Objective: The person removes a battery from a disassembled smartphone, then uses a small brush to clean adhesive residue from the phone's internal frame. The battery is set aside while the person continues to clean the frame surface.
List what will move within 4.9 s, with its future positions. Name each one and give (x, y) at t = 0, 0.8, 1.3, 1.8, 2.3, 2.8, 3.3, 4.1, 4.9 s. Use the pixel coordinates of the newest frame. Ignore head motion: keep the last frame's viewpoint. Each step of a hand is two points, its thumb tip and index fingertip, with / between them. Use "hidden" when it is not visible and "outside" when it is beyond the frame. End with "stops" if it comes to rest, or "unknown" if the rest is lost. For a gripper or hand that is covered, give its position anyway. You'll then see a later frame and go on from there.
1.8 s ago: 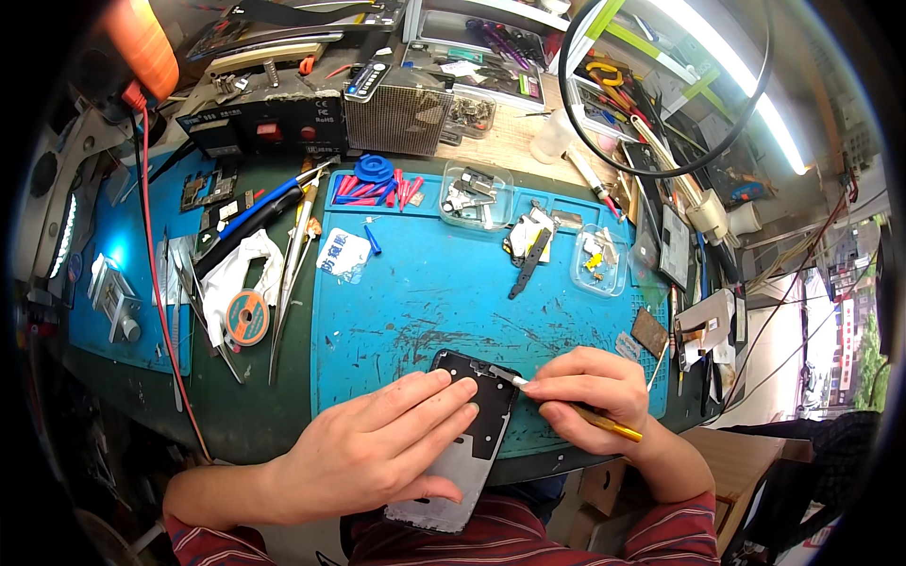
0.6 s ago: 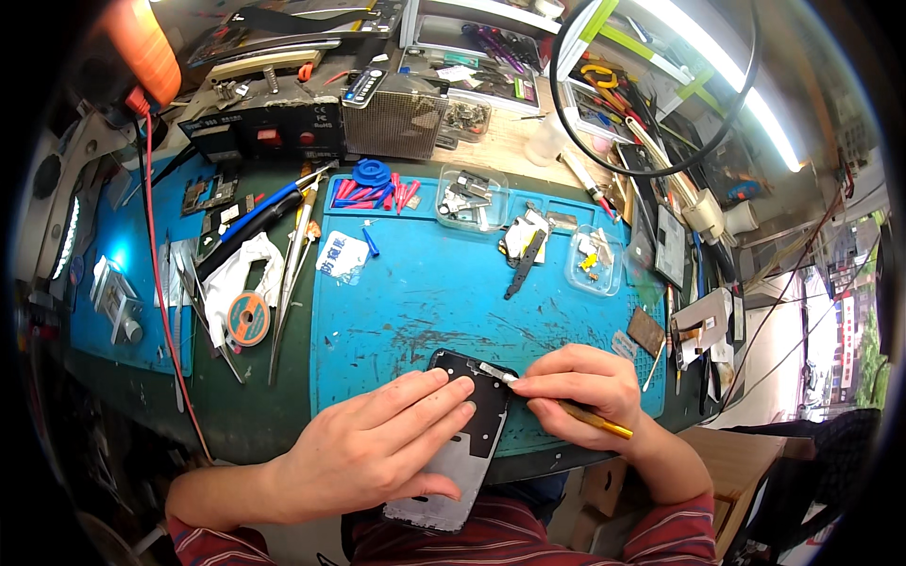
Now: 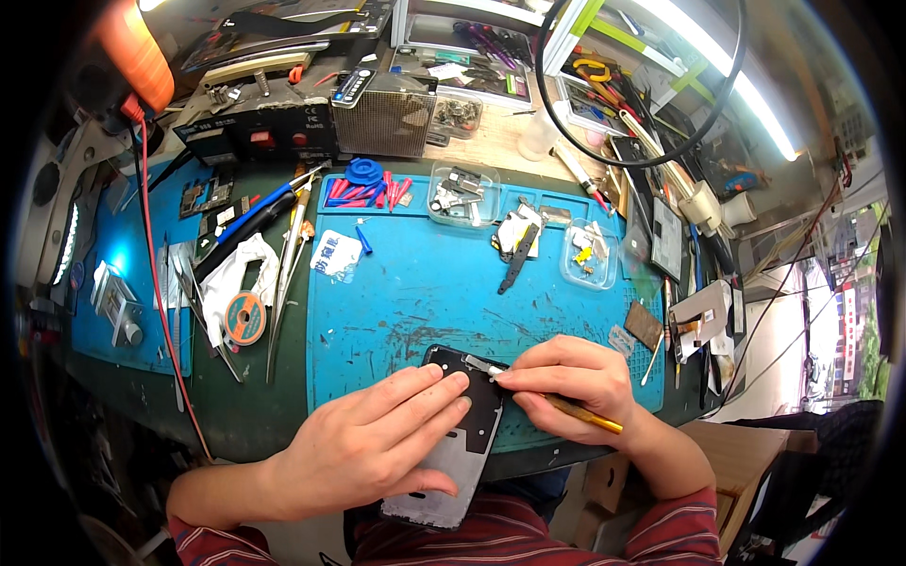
right hand: (526, 394)/(507, 380) (517, 397)/(506, 373) (528, 400)/(520, 375) (525, 398)/(516, 376) (517, 397)/(507, 372) (522, 394)/(513, 369) (518, 384)/(503, 364) (514, 383)/(500, 366) (506, 383)/(497, 362)

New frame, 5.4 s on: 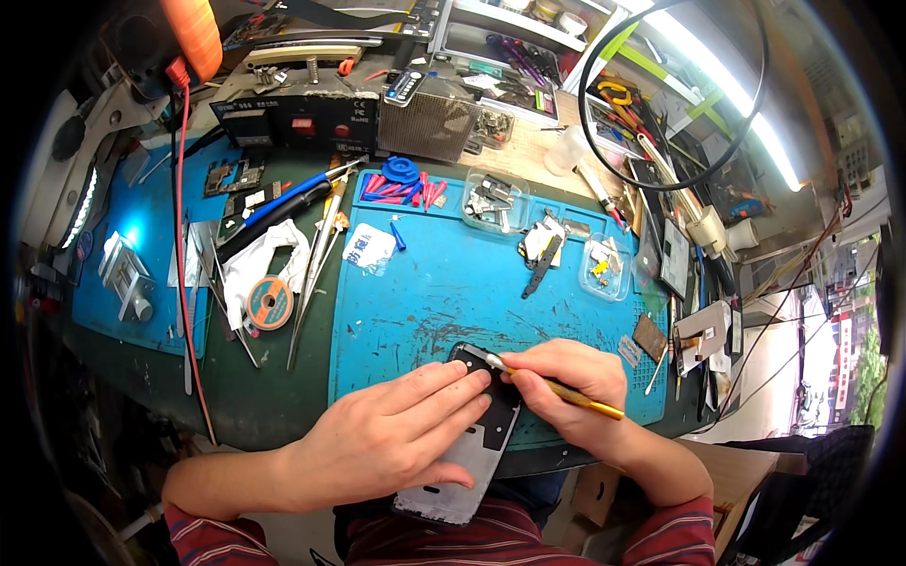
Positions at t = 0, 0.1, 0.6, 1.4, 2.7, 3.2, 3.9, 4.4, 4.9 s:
black and silver smartphone frame: (463, 439) (464, 439) (470, 439) (478, 448) (449, 428) (449, 425) stops
gold-handled scraping knife: (553, 386) (566, 389) (551, 359) (602, 388) (602, 393) (602, 401) (609, 407) (586, 404) (563, 400)
left hand: (460, 476)/(476, 403) (462, 476)/(479, 403) (476, 489)/(480, 404) (456, 484)/(503, 420) (424, 467)/(482, 424) (436, 461)/(473, 432) stops
right hand: (517, 381)/(510, 360) (524, 383)/(517, 362) (513, 359)/(501, 343) (573, 387)/(559, 376) (571, 396)/(561, 388) (572, 401)/(562, 392) (578, 406)/(567, 395) (553, 402)/(543, 391) (530, 399)/(520, 389)

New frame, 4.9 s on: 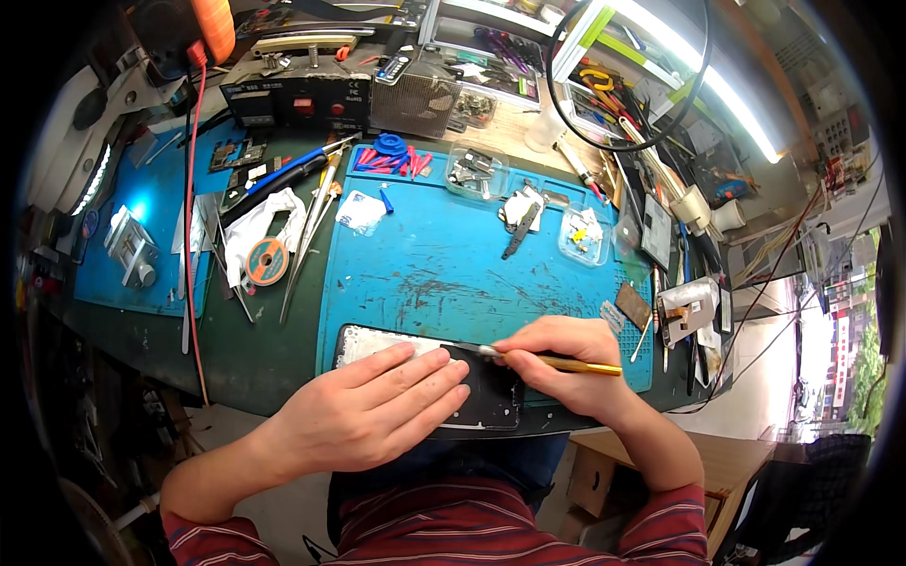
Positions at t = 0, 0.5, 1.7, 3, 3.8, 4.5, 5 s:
black and silver smartphone frame: (429, 379) (430, 377) (430, 377) (423, 435) (406, 435) (395, 436) (446, 367)
gold-handled scraping knife: (545, 359) (522, 353) (451, 328) (514, 334) (479, 339) (513, 304) (603, 402)
left hand: (423, 414)/(449, 389) (420, 415)/(446, 392) (424, 421)/(446, 391) (409, 449)/(441, 429) (387, 451)/(410, 427) (381, 449)/(408, 426) (416, 383)/(459, 351)
right hand: (512, 359)/(502, 347) (488, 354)/(479, 343) (411, 331)/(400, 321) (479, 343)/(466, 334) (443, 352)/(433, 343) (488, 311)/(465, 301) (572, 410)/(565, 389)

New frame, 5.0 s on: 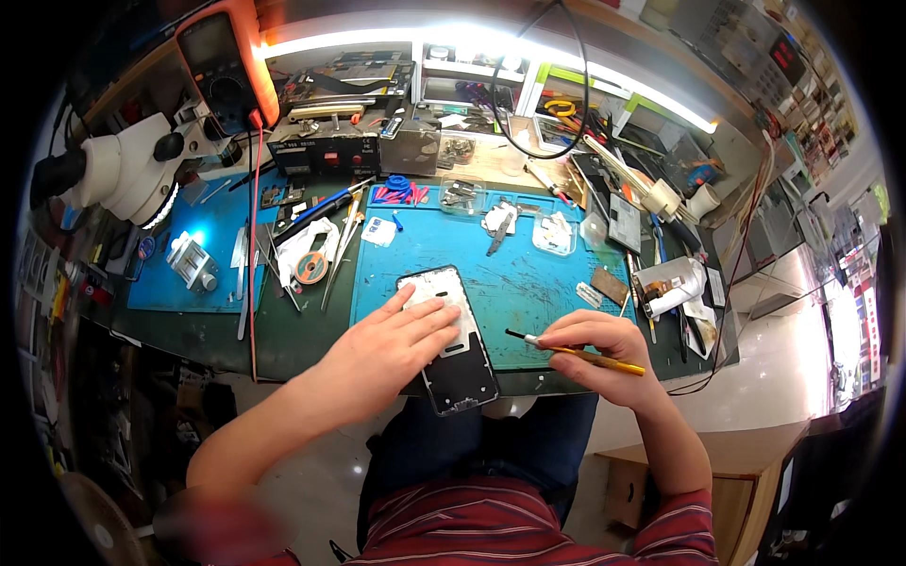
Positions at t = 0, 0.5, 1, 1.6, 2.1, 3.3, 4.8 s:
black and silver smartphone frame: (447, 340) (447, 340) (447, 340) (447, 340) (447, 340) (468, 341) (459, 337)
gold-handled scraping knife: (578, 354) (546, 430) (527, 303) (485, 281) (433, 460) (560, 404) (510, 346)
left hand: (425, 355)/(457, 325) (434, 431)/(429, 421) (360, 410)/(339, 412) (365, 397)/(358, 385) (313, 387)/(309, 373) (484, 388)/(485, 367) (495, 397)/(491, 367)
right hand: (553, 365)/(541, 343) (520, 438)/(503, 425) (497, 296)/(496, 275) (465, 264)/(468, 252) (404, 462)/(386, 448) (542, 407)/(543, 380) (495, 344)/(489, 315)

